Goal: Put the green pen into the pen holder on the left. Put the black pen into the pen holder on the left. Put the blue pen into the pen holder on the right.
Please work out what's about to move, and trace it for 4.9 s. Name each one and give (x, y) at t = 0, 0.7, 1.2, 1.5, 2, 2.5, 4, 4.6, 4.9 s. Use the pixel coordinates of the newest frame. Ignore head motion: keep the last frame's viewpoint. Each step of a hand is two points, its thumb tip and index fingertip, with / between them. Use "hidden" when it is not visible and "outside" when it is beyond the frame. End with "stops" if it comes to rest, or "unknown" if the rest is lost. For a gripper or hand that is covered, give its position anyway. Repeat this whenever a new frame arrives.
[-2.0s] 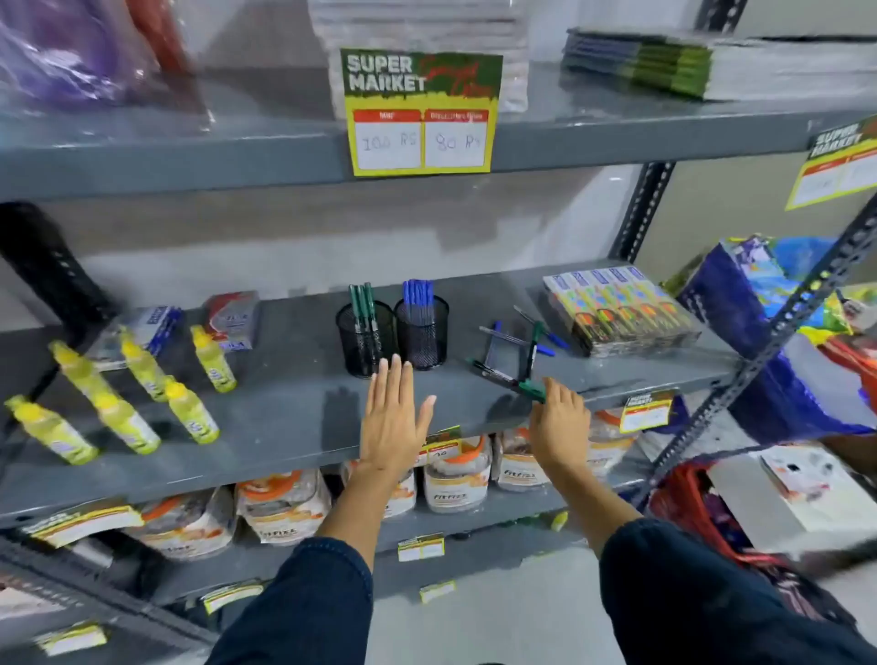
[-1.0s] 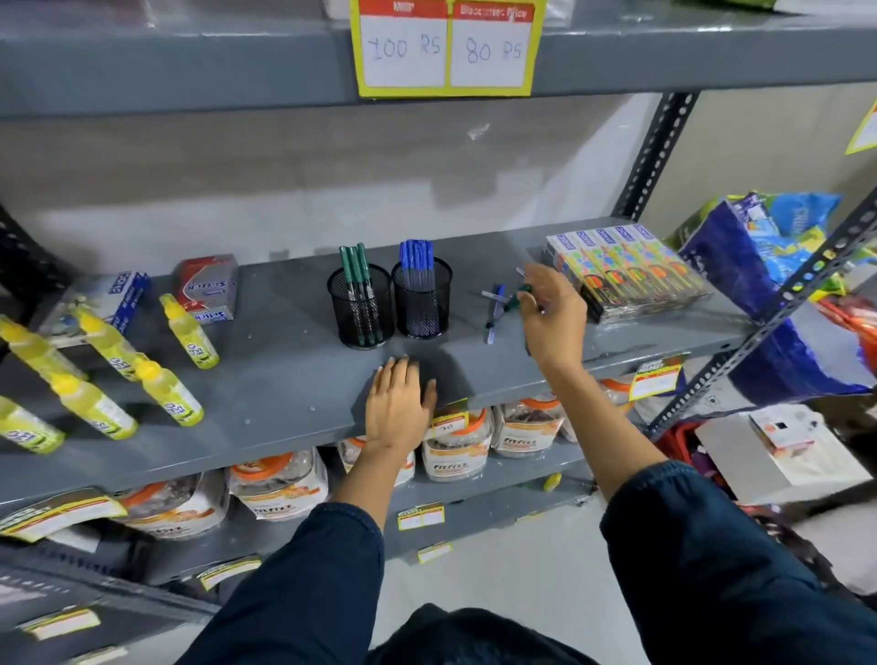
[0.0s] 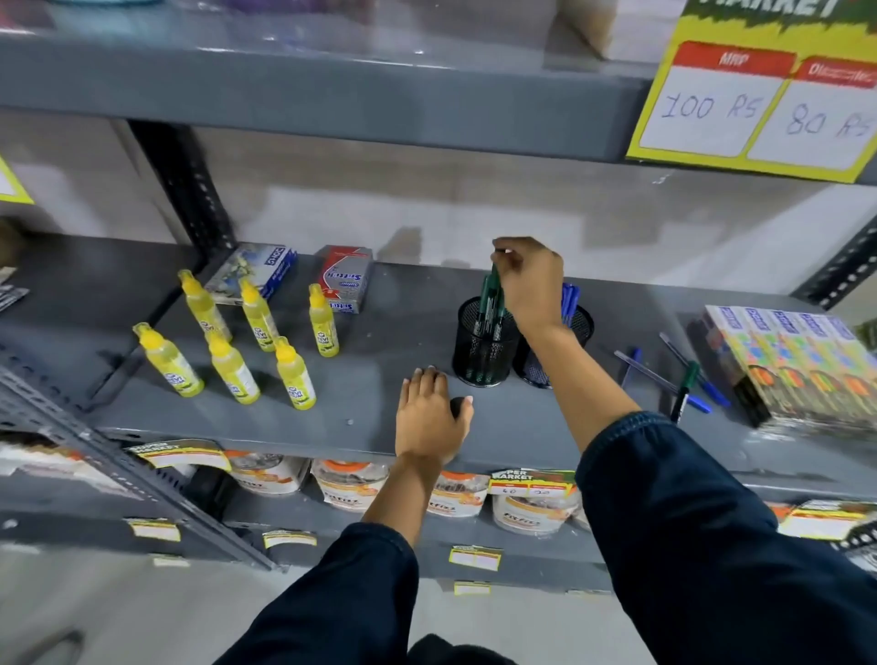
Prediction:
black pen with green cap: (682, 394) (682, 394) (683, 397) (684, 395) (686, 344) (517, 275) hidden hidden hidden
blue ballpoint pen: (662, 381) (662, 381) (662, 381) (662, 381) (662, 381) (662, 381) (680, 366) (606, 290) (564, 314)
left hand: (464, 395)/(439, 373) (472, 403)/(453, 392) (567, 442)/(553, 421) (574, 436)/(555, 421) (559, 438)/(544, 416) (467, 416)/(448, 401) (537, 424)/(523, 401) stops
right hand: (500, 254)/(496, 243) (566, 285)/(553, 273) (689, 401)/(700, 403) (680, 403)/(699, 401) (676, 351)/(741, 327) (513, 299)/(541, 230) (704, 377)/(697, 378) (619, 251)/(620, 239) (565, 288)/(563, 277)

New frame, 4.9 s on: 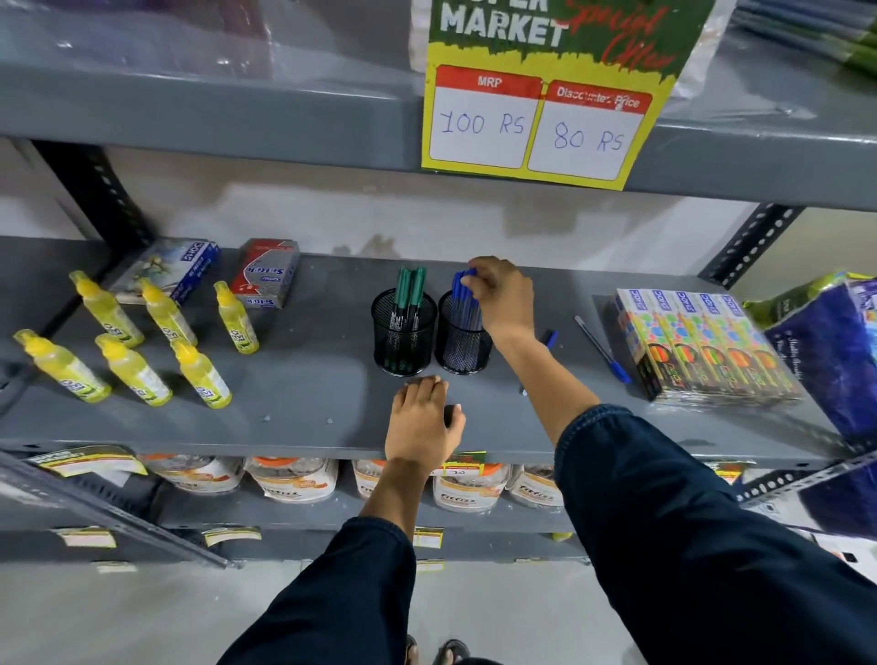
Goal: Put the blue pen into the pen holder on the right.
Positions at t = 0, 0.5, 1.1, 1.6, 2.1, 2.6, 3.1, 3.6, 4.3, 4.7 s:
blue ballpoint pen: (543, 351) (546, 352) (539, 354) (471, 273) hidden hidden hidden hidden hidden hidden
blue ballpoint pen: (603, 350) (603, 350) (603, 350) (603, 350) (603, 350) (603, 349) (602, 323) (488, 286) hidden hidden
right hand: (471, 279)/(470, 268) (529, 362)/(551, 344) (537, 339)/(562, 312) (479, 279)/(482, 236) (535, 294)/(548, 269) (601, 382)/(617, 360) (610, 301)/(623, 281) (497, 253)/(495, 240) (444, 283)/(444, 266) (460, 279)/(460, 279)

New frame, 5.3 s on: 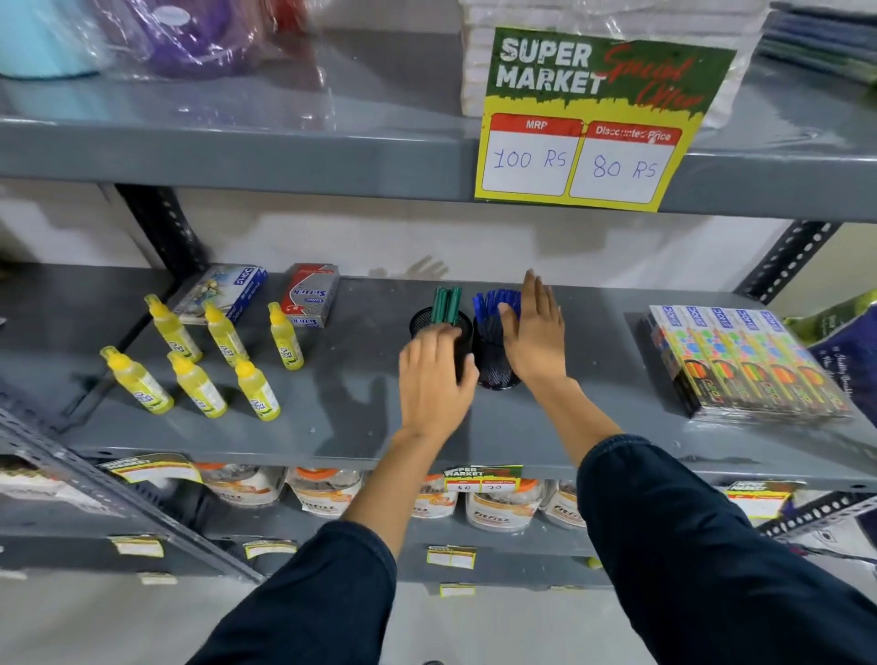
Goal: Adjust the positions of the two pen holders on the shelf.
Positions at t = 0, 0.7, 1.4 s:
black mesh holder with green pens: (443, 344) (446, 353) (452, 399)
black mesh holder with blue pens: (497, 352) (498, 353) (515, 406)
left hand: (468, 353)/(455, 333) (463, 355)/(425, 305) (473, 406)/(423, 347)
right hand: (505, 303)/(533, 273) (493, 355)/(514, 324) (514, 415)/(531, 390)

